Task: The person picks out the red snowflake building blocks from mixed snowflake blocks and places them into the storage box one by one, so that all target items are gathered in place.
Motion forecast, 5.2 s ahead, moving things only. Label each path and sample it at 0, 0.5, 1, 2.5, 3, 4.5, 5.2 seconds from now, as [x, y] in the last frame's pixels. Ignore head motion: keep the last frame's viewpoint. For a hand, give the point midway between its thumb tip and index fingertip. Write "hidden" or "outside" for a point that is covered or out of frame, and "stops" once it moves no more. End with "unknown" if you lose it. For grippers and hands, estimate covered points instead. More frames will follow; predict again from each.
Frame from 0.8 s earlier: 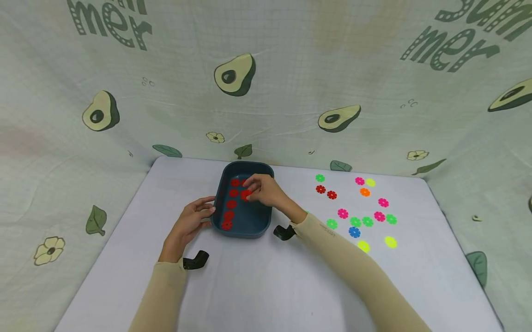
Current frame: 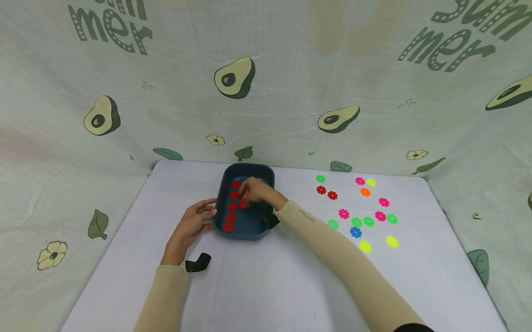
right hand: [243, 202] [246, 203] [259, 193] [338, 193] stops

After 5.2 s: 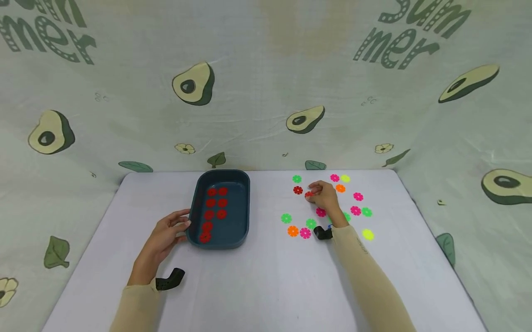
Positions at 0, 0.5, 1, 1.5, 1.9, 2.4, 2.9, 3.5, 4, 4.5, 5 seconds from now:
red snowflake block: [308, 196] [307, 197] [276, 205] [248, 209] [230, 214] [218, 218] [218, 222] [221, 224] stops
right hand: [311, 193] [310, 193] [280, 201] [250, 205] [230, 211] [216, 216] [217, 220] [221, 222] [229, 211] [288, 191] [313, 189]

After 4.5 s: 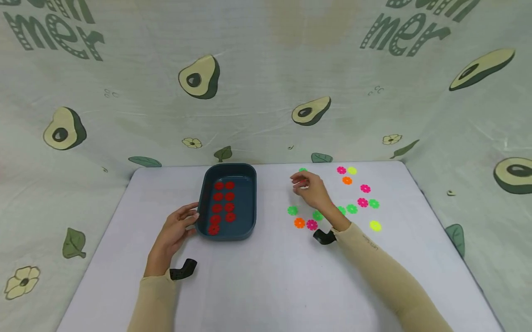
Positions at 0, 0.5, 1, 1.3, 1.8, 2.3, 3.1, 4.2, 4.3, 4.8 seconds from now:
red snowflake block: [303, 183] [303, 183] [304, 183] [301, 184] [299, 185] [280, 190] [235, 205] [226, 223] stops
right hand: [294, 184] [319, 182] [308, 183] [305, 183] [303, 184] [284, 188] [235, 201] [222, 221] stops

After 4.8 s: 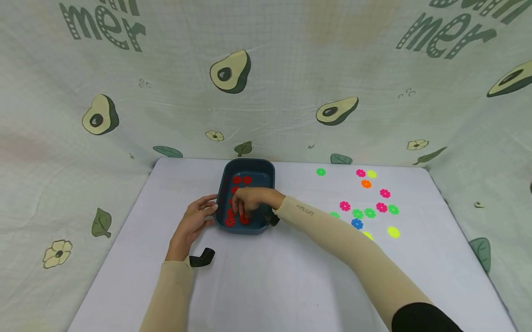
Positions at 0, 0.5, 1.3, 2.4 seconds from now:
right hand: [241, 218] [246, 214] [291, 201] [360, 200]

